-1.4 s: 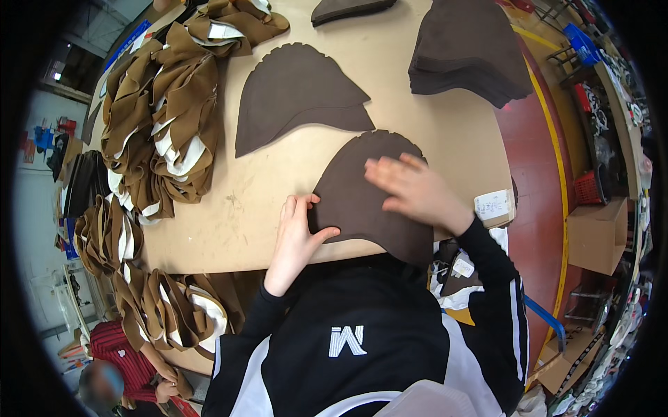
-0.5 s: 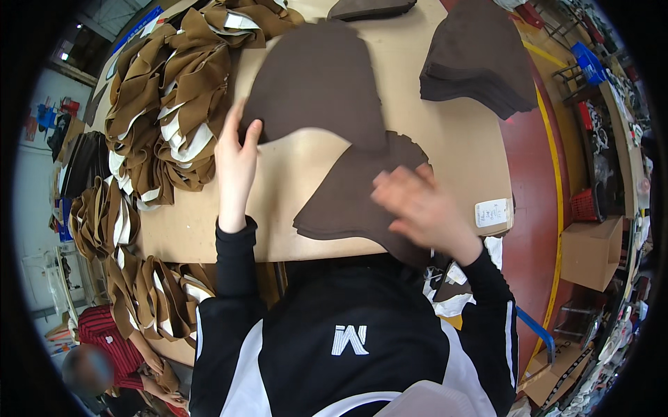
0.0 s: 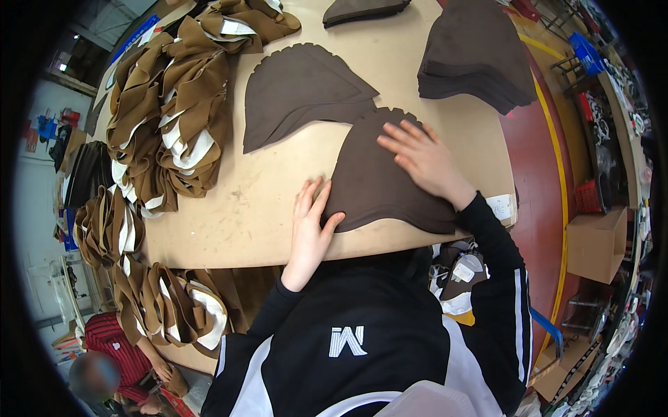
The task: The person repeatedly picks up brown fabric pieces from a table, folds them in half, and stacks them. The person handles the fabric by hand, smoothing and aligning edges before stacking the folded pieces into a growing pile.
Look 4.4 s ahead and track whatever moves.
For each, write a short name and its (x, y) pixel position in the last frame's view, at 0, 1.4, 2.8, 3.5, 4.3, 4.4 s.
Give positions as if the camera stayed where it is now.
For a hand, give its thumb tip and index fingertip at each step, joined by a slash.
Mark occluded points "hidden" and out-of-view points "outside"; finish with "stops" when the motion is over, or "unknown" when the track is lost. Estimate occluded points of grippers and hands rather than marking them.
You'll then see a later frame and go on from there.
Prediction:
dark brown fabric piece: (388, 172) (317, 85) stops
dark brown fabric piece: hidden (373, 192) (376, 195) (560, 185) hidden hidden
left hand: (341, 216)/(327, 182) (264, 132)/(241, 108) (322, 206)/(312, 192) (291, 200)/(291, 182) (315, 219)/(307, 207) (313, 215)/(308, 207)
right hand: (396, 159)/(382, 138) (371, 263)/(348, 238) (354, 278)/(343, 238) (549, 221)/(557, 213) (499, 181)/(516, 159) (413, 204)/(425, 160)

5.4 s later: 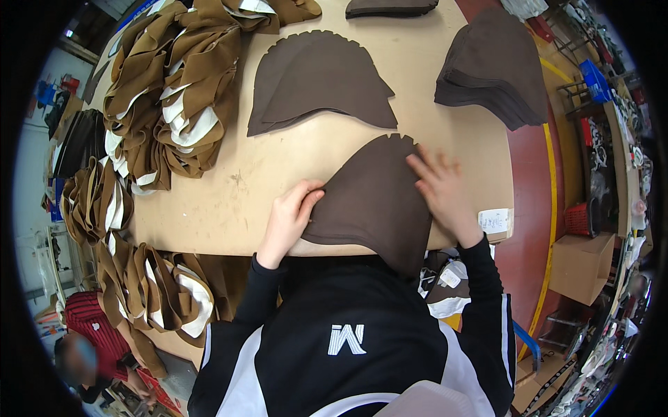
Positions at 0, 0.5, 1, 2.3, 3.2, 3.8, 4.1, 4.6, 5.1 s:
dark brown fabric piece: (374, 194) (319, 75) (319, 75) hidden hidden hidden hidden hidden hidden
dark brown fabric piece: hidden (377, 194) (374, 194) (320, 76) hidden hidden hidden hidden hidden
dark brown fabric piece: hidden hidden hidden (375, 190) (321, 72) hidden hidden hidden hidden
dark brown fabric piece: hidden hidden hidden hidden (382, 195) (314, 80) (314, 80) hidden hidden
dark brown fabric piece: hidden hidden hidden hidden hidden (376, 192) (381, 196) (318, 74) (315, 82)
left hand: (319, 195)/(319, 187) (303, 172)/(290, 129) (331, 209)/(321, 183) (319, 190)/(313, 180) (332, 210)/(329, 179) (277, 145)/(266, 114) (335, 217)/(332, 178) (265, 112)/(247, 81) (335, 212)/(327, 183)
right hand: (419, 186)/(411, 161) (365, 259)/(347, 239) (384, 212)/(370, 184) (385, 224)/(371, 198) (423, 156)/(421, 128) (372, 226)/(355, 206) (410, 153)/(400, 129) (367, 259)/(347, 242) (417, 144)/(409, 120)

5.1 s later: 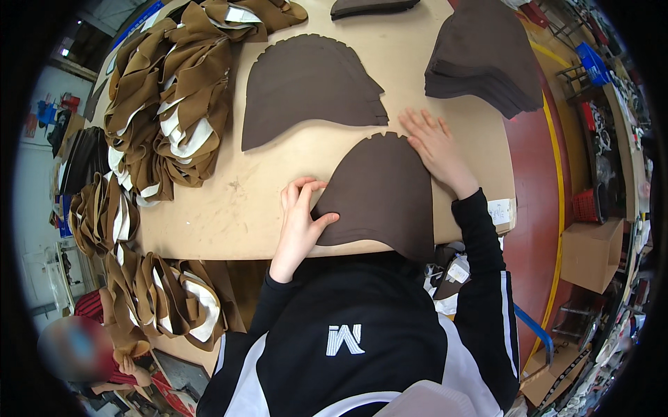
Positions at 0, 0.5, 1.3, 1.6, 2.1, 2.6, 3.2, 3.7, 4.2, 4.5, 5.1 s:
dark brown fabric piece: (378, 192) (377, 185) (307, 92) (307, 92) hidden hidden hidden hidden hidden hidden hidden
dark brown fabric piece: hidden hidden (381, 193) (378, 194) (333, 95) (312, 90) hidden hidden hidden hidden hidden
dark brown fabric piece: hidden hidden hidden hidden (369, 203) (383, 192) (337, 93) (308, 89) (308, 89) hidden hidden
dark brown fabric piece: hidden hidden hidden hidden hidden hidden (376, 197) (376, 197) (388, 189) (351, 122) (311, 88)
left hand: (333, 213)/(323, 185) (328, 182)/(324, 174) (338, 201)/(328, 171) (339, 207)/(336, 175) (274, 126)/(267, 103) (345, 220)/(331, 181) (284, 120)/(277, 94) (323, 189)/(307, 164) (338, 219)/(332, 203) (284, 150)/(281, 134) (305, 151)/(264, 88)
right hand: (411, 140)/(402, 116) (415, 210)/(404, 175) (406, 150)/(396, 127) (391, 208)/(373, 186) (394, 206)/(377, 183) (391, 165)/(376, 142) (443, 118)/(451, 95) (386, 204)/(377, 171) (427, 138)/(423, 114) (442, 138)/(444, 110) (367, 175)/(384, 108)

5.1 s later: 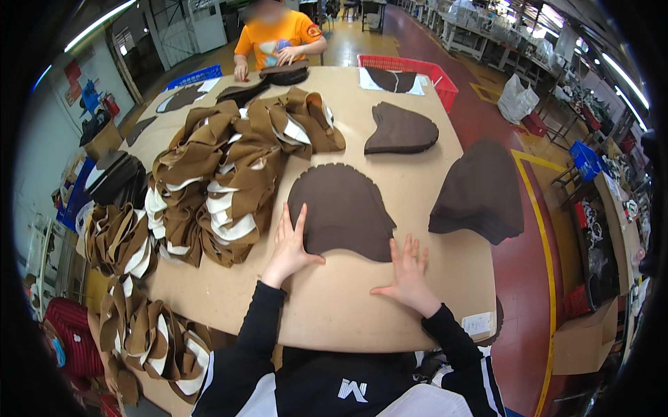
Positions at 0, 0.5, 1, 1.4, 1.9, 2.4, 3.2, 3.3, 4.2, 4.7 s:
stack of dark brown fabric pieces: (339, 212) (333, 198) (332, 200) (332, 200) (332, 200) (326, 245) (353, 312) (357, 316) (396, 280) (398, 289)
left hand: (323, 263)/(302, 203) (316, 244)/(291, 202) (317, 244)/(296, 208) (316, 256)/(297, 215) (307, 235)/(287, 213) (295, 236)/(283, 234) (314, 311)/(317, 306) (324, 315)/(326, 304) (365, 293)/(353, 234) (376, 313)/(364, 248)
right hand: (371, 291)/(394, 238) (363, 240)/(384, 187) (413, 138)/(408, 141) (398, 134)/(405, 143) (353, 118)/(370, 120) (364, 233)/(371, 222) (395, 314)/(396, 306) (395, 321)/(394, 309) (413, 292)/(462, 251) (413, 308)/(452, 266)

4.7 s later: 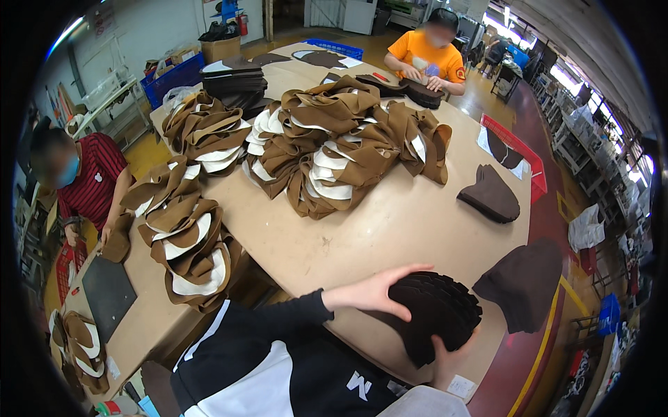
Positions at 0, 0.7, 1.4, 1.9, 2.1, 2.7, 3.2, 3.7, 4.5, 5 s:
stack of dark brown fabric pieces: (433, 313) (439, 302) (428, 297) (436, 298) (430, 302) (400, 296) (400, 291) (424, 320) (441, 375) (485, 364)
left hand: (409, 321)/(431, 264) (404, 314)/(422, 246) (409, 298)/(418, 257) (411, 311)/(423, 257) (406, 312)/(421, 260) (391, 283)/(391, 234) (380, 290)/(390, 237) (393, 322)/(412, 271) (427, 361)/(452, 347) (444, 360)/(479, 326)
right hand: (428, 338)/(475, 322) (432, 334)/(471, 312) (418, 320)/(464, 303) (429, 320)/(472, 302) (427, 324)/(470, 308) (401, 320)/(444, 306) (402, 318)/(431, 307) (420, 342)/(441, 332) (457, 373)/(462, 358) (492, 371)/(506, 357)

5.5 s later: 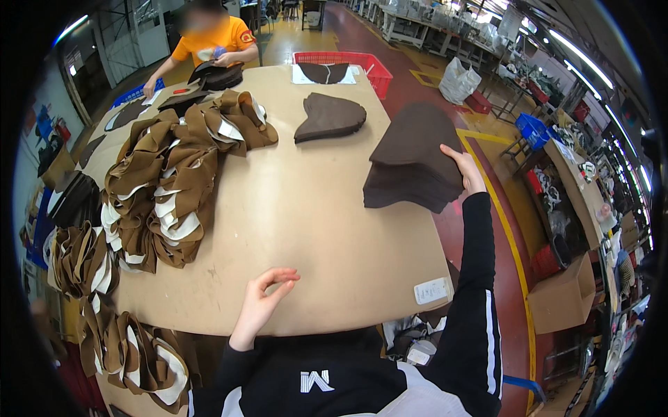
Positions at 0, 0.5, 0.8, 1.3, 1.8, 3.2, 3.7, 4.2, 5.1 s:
stack of dark brown fabric pieces: (417, 141) (415, 151) (406, 154) stops
small stack of dark brown fabric pieces: (330, 117) (330, 117) (330, 117) (330, 117) (330, 117) (330, 117) (330, 117) (337, 113) (307, 204)
left hand: (290, 284)/(293, 274) (281, 287)/(284, 278) (292, 266)/(294, 255) (282, 218)/(282, 213) (295, 237)/(295, 227) (300, 243)/(299, 230) (301, 244)/(299, 230) (299, 244)/(299, 228) (250, 202)/(243, 192)
right hand: (443, 147)/(441, 154) (443, 151)/(446, 156) (442, 139)/(450, 115) (355, 102)/(356, 77) (305, 140)/(294, 132) (304, 141)/(309, 141) (304, 135)/(297, 128) (315, 136)/(317, 133) (328, 257)/(315, 252)

